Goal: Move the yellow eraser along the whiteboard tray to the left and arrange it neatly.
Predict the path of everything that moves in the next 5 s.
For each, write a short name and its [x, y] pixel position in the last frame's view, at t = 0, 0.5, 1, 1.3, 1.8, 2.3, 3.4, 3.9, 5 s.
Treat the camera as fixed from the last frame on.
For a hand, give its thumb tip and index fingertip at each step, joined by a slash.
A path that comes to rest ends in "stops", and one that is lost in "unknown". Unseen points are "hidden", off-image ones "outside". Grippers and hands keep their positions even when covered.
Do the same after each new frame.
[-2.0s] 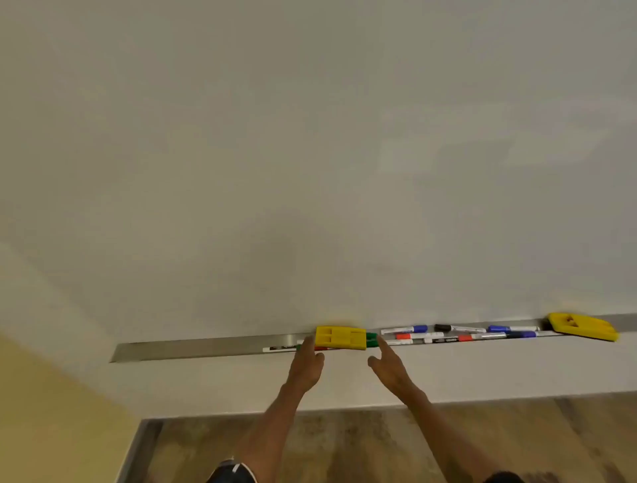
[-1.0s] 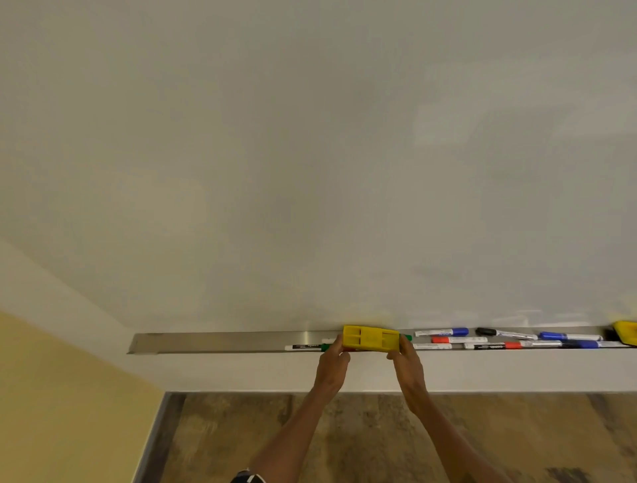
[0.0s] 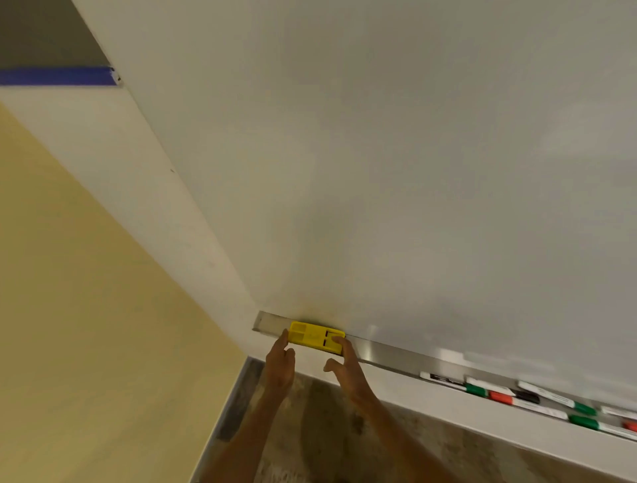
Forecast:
yellow eraser: [317, 337] [300, 329] [294, 328] stops
yellow eraser: outside outside outside outside outside outside outside outside [361, 345]
left hand: [289, 351]/[285, 335] [277, 343]/[273, 324] [353, 353]/[356, 336] [469, 384]/[474, 368] outside outside outside outside [345, 347]/[335, 333]
right hand: [326, 367]/[333, 339] [305, 353]/[312, 332] [358, 357]/[362, 338] [507, 392]/[508, 371] outside outside outside outside [384, 359]/[379, 344]

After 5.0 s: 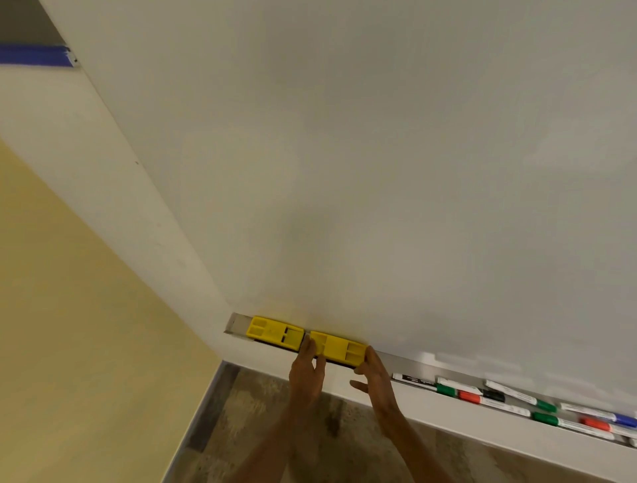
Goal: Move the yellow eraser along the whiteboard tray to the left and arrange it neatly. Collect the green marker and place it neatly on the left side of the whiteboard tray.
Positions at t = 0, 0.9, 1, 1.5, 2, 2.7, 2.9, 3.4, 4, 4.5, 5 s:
yellow eraser: [337, 349] [321, 345] stops
green-capped marker: [425, 384] [425, 384] [425, 384] [418, 386] [491, 400] [495, 409] [501, 410] [512, 401] [491, 433] [503, 437] [447, 405]
green-capped marker: [521, 395] [521, 395] [521, 395] [521, 395] [521, 395] [527, 399] [532, 398] [546, 387] [500, 428] [513, 434] [451, 397]
green-capped marker: [572, 425] [572, 425] [572, 425] [572, 425] [572, 425] [572, 425] [572, 425] [572, 425] [575, 428] [539, 410] [454, 388]
left hand: [321, 351]/[312, 337] [354, 373]/[353, 353] [388, 387]/[388, 370] [415, 412]/[425, 427] [473, 381]/[490, 394] [525, 390]/[521, 388] [532, 393]/[529, 389] [534, 388]/[537, 385] [489, 406]/[492, 403] [502, 408]/[495, 401] [439, 384]/[439, 378]
right hand: [359, 363]/[356, 348] [383, 382]/[385, 358] [409, 390]/[406, 368] [422, 385]/[413, 371] [514, 404]/[517, 396] [547, 432]/[544, 410] [555, 435]/[549, 406] [551, 386]/[549, 378] [584, 436]/[570, 415] [550, 416]/[543, 404] [477, 396]/[469, 377]

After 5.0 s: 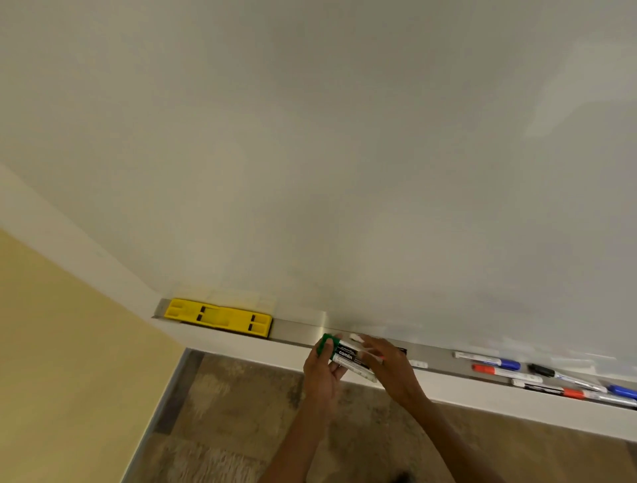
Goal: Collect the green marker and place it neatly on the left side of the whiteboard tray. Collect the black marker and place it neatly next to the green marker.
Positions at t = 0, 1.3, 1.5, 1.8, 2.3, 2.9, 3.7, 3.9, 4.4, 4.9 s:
green-capped marker: [346, 364] [290, 340] stops
green-capped marker: [348, 356] [291, 332] stops
green-capped marker: [351, 348] [293, 326] stops
black-capped marker: [378, 345] [378, 345] [378, 345] [378, 345] [378, 345] [401, 348] [444, 383] [460, 388] [471, 379] [475, 386]
black-capped marker: [567, 377] [567, 377] [567, 377] [567, 377] [567, 377] [567, 377] [553, 376] [551, 373] [474, 379] [473, 384]
left hand: [333, 345]/[335, 340] [296, 362]/[275, 330] [291, 358]/[274, 329] [319, 360]/[315, 337] [371, 361]/[373, 341] [401, 353]/[398, 333] [447, 364]/[442, 357] [464, 368]/[456, 361] [478, 366]/[476, 359] [469, 365]/[475, 362]
right hand: [361, 352]/[359, 336] [312, 340]/[309, 340] [310, 341]/[311, 334] [370, 350]/[368, 342] [407, 357]/[408, 345] [426, 362]/[422, 352] [570, 396]/[565, 379] [563, 398]/[564, 374] [491, 388]/[484, 369] outside

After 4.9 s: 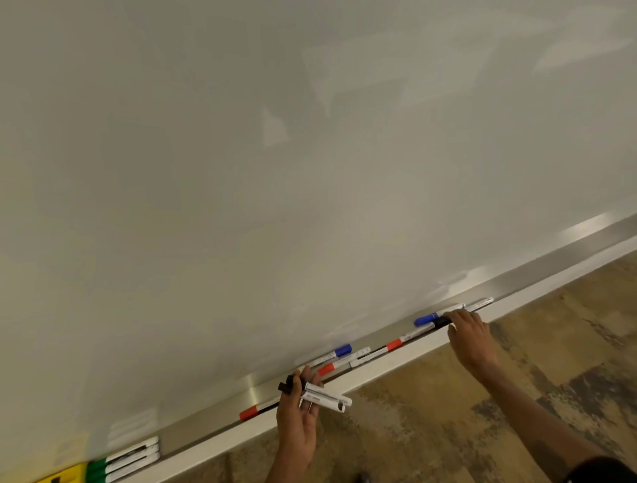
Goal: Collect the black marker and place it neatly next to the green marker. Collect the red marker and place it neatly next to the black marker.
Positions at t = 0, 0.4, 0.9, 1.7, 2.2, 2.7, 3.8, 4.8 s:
black-capped marker: [314, 397] [322, 395] [320, 392] [257, 410] [195, 436] stops
black-capped marker: [320, 391] [329, 391] [325, 387] [261, 398] [202, 425] [196, 425] [191, 429] [191, 429]
black-capped marker: [426, 330] [425, 329] [420, 316] [262, 388] [203, 416] [197, 417] [190, 420] [190, 420]
red-capped marker: [266, 405] [266, 405] [266, 405] [266, 405] [266, 405] [266, 405] [273, 400] [311, 399]
left hand: [299, 382]/[308, 373] [309, 378]/[315, 370] [306, 377]/[313, 368] [241, 400]/[244, 391] [159, 455]/[126, 457] [209, 482]/[180, 451] [218, 449]/[213, 429] [292, 385]/[297, 379]
right hand: [456, 329]/[448, 317] [428, 334]/[420, 324] [408, 327]/[405, 320] [276, 397]/[274, 393] [215, 420]/[212, 415] [200, 425]/[203, 411] [273, 411]/[265, 396] [341, 387]/[334, 373]

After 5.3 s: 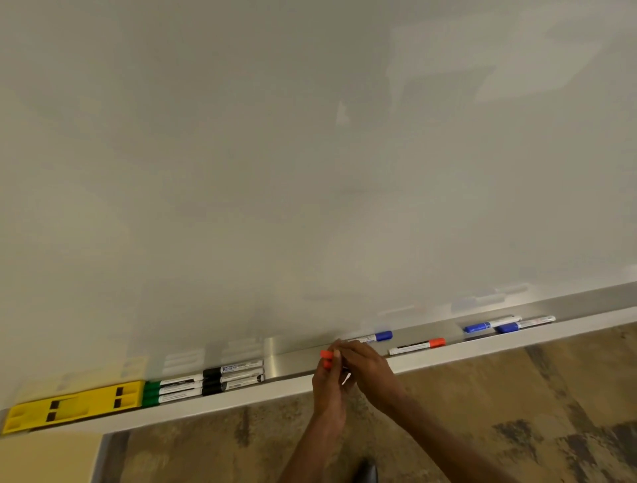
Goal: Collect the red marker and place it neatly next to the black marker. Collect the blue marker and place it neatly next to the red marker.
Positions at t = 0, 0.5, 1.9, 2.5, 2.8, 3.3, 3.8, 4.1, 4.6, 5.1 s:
red-capped marker: [338, 371] [349, 375] [297, 371] stops
red-capped marker: [342, 359] [344, 365] [296, 364] stops
red-capped marker: [417, 347] [413, 350] [298, 357] [291, 356] stops
blue-capped marker: [366, 340] [366, 340] [366, 340] [366, 340] [362, 340] [373, 340] [372, 344] [377, 350] [384, 353] [388, 350]
blue-capped marker: [493, 324] [493, 324] [493, 324] [493, 324] [493, 324] [493, 324] [493, 324] [491, 329] [419, 330] [394, 346]
left hand: [338, 352]/[342, 347] [335, 358]/[340, 353] [304, 383]/[292, 357] [300, 396]/[282, 372] [309, 388]/[299, 362] [361, 360]/[356, 329] [377, 342]/[374, 328] [378, 345]/[376, 333] [382, 341]/[380, 332] [381, 339]/[387, 331]
right hand: [343, 367]/[331, 352] [410, 356]/[403, 343] [314, 359]/[314, 353] [316, 362]/[311, 348] [360, 358]/[353, 343] [384, 354]/[376, 335] [463, 331]/[457, 319] [490, 349]/[485, 329] [419, 339]/[415, 321] [457, 328]/[449, 315]

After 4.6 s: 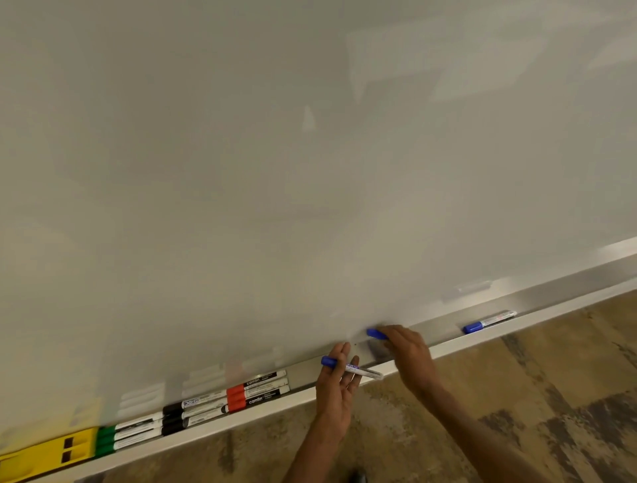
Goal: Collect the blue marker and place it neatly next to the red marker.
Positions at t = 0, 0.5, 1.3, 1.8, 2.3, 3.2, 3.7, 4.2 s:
blue-capped marker: [351, 368] [357, 363] [356, 370] [335, 375] [326, 376] [321, 378] [321, 377] [315, 380]
blue-capped marker: [389, 338] [367, 356] [369, 366] [342, 367] [335, 367] [323, 368] [323, 367] [317, 369]
blue-capped marker: [490, 322] [490, 322] [422, 342] [347, 358] [341, 358] [327, 357] [326, 357] [320, 359]
left hand: [346, 358]/[345, 347] [346, 355]/[352, 346] [345, 361]/[351, 352] [335, 364]/[337, 361] [317, 366]/[320, 365] [335, 412]/[310, 374] [336, 434]/[313, 391] [325, 436]/[303, 392]
right hand: [385, 350]/[379, 332] [421, 335]/[413, 322] [423, 356]/[413, 336] [348, 364]/[336, 347] [359, 363]/[355, 358] [345, 362]/[344, 355] [349, 356]/[347, 353] [346, 361]/[340, 365]

